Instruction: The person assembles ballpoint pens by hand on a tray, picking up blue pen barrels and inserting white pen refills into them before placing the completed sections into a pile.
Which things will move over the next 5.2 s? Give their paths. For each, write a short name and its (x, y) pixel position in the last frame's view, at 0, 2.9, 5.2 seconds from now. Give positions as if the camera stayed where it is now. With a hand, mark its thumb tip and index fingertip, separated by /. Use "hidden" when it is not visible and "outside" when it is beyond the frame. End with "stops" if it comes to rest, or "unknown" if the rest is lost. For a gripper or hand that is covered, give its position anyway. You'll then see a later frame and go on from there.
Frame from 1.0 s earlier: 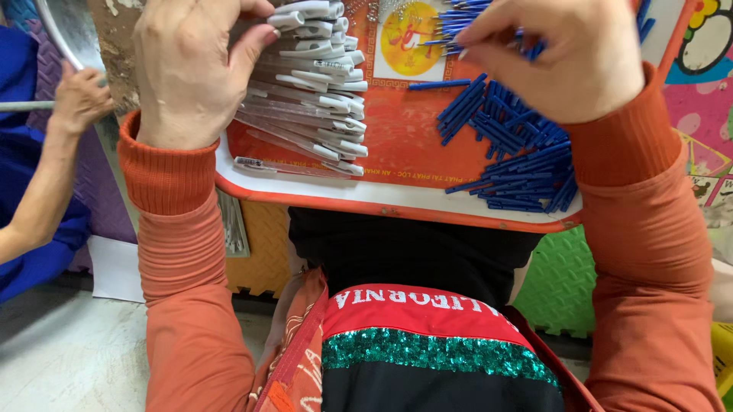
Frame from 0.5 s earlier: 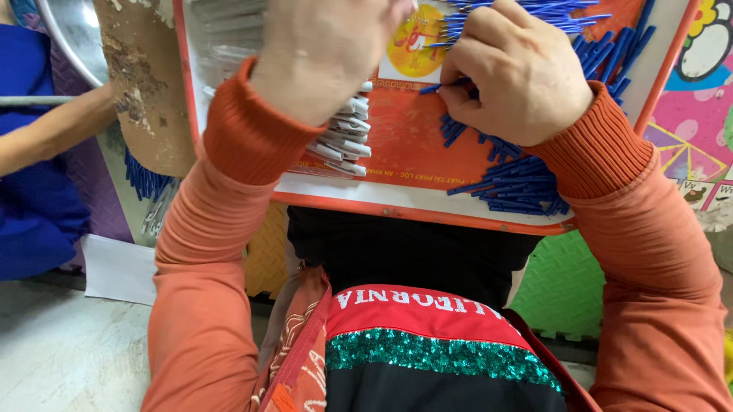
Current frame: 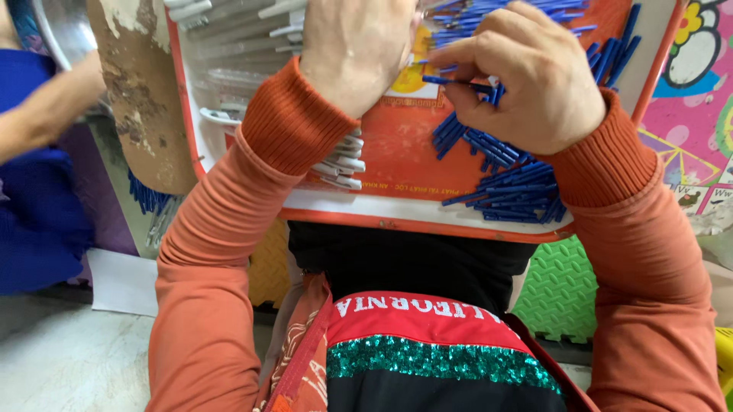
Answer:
blue plastic pen tube: (458, 84) (534, 57) hidden
right hand: (455, 75)/(442, 65) (476, 33)/(496, 67) (525, 5)/(503, 23)

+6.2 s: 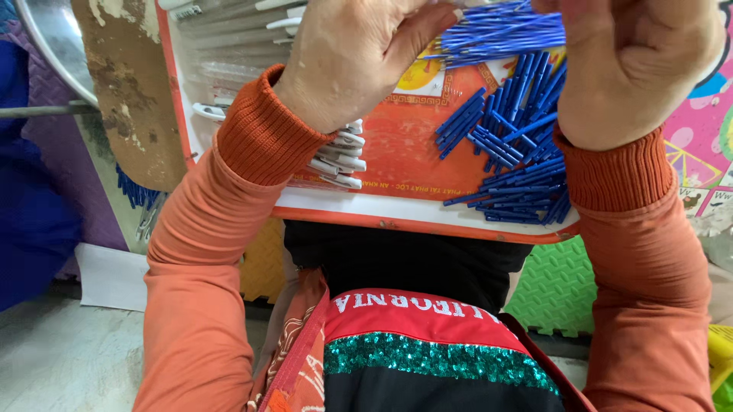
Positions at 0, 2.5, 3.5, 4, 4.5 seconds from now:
clear pen barrel with white clip: hidden hidden hidden (454, 15) (485, 12)
left hand: (453, 12)/(417, 33) (408, 9)/(357, 40) (430, 14)/(444, 29) (444, 34)/(452, 29) (465, 48)/(479, 9)

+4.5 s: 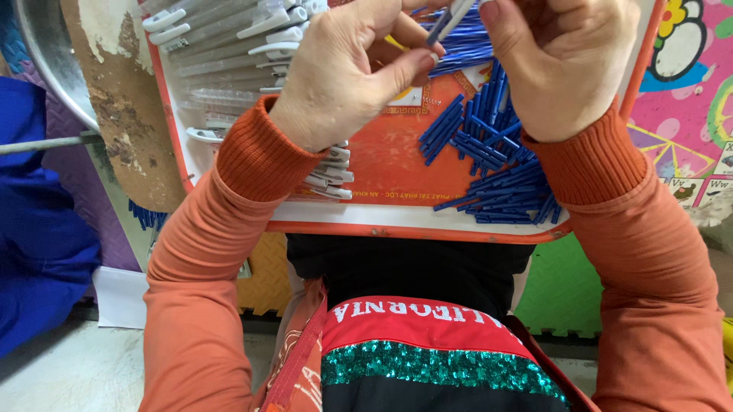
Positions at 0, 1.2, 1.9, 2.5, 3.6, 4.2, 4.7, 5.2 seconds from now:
clear pen barrel with white clip: (447, 24) (446, 27) (443, 24) (436, 27) (444, 21) (427, 14) (450, 17) (457, 11)
thin blue ink refill: hidden (574, 7) hidden hidden (604, 1) hidden hidden hidden
left hand: (433, 59)/(441, 22) (417, 47)/(459, 11) (420, 46)/(463, 9) (419, 41)/(460, 14) (425, 43)/(460, 7) (414, 30)/(443, 10) (426, 42)/outside (430, 36)/outside

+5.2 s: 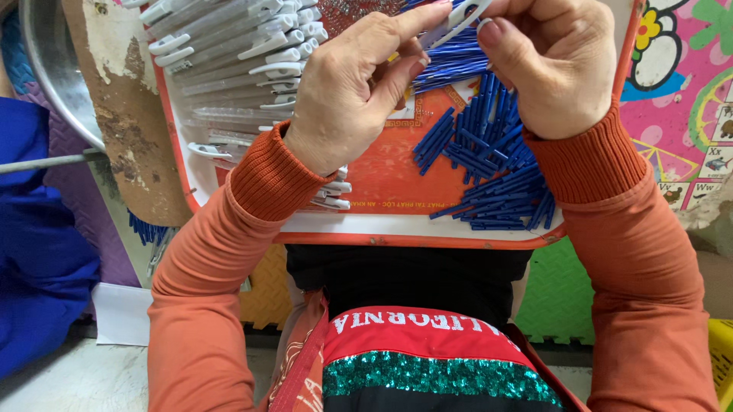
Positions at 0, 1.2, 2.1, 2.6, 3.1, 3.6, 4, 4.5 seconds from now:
clear pen barrel with white clip: (444, 31) (459, 32) (447, 54) (430, 54) (429, 60) (429, 65) (435, 65) (447, 51)
left hand: (420, 54)/(441, 6) (431, 59)/(447, 13) (428, 73)/(452, 39) (429, 71)/(440, 61) (428, 74)/(446, 53) (431, 80)/(448, 54) (435, 85)/(452, 39) (436, 82)/(455, 35)
right hand: (483, 22)/(482, 23) (484, 27)/(479, 29) (547, 76)/(528, 69) (495, 37)/(514, 99) (476, 40)/(498, 88) (518, 67)/(512, 105) (475, 41)/(507, 111) (481, 38)/(479, 47)

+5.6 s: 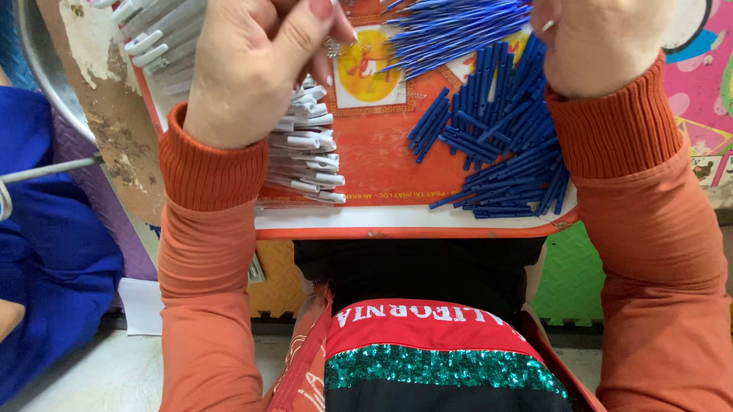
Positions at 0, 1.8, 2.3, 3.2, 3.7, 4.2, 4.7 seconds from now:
clear pen barrel with white clip: hidden hidden hidden (398, 15) (401, 25) (411, 46) (320, 20)
left hand: outside/(345, 40) (322, 2)/(311, 60) (341, 4)/(354, 30) (374, 36)/(412, 0) (378, 43)/(412, 12) (390, 63)/(429, 29) outside/(337, 7)

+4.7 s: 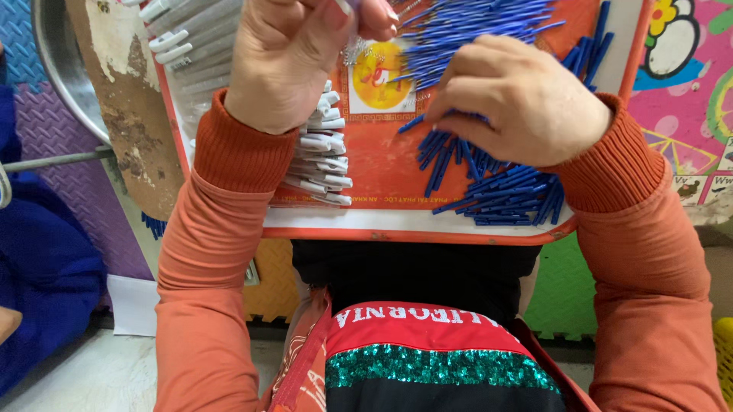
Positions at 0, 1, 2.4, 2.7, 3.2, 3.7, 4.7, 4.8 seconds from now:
clear pen barrel with white clip: (352, 29) (368, 44) (426, 28) (428, 44) (433, 42) (441, 45) (451, 46) (452, 46)
blue plastic pen tube: (417, 121) (420, 125) hidden (508, 4) (502, 5) hidden hidden hidden
left hand: (336, 7)/(366, 17) (373, 10)/(404, 15) (403, 45)/(432, 19) (405, 51)/(442, 29) (416, 63)/(444, 30) (425, 63)/(454, 31) (430, 69)/(460, 33) (430, 69)/(460, 33)
right hand: (430, 120)/(433, 117) (426, 92)/(437, 93) unknown

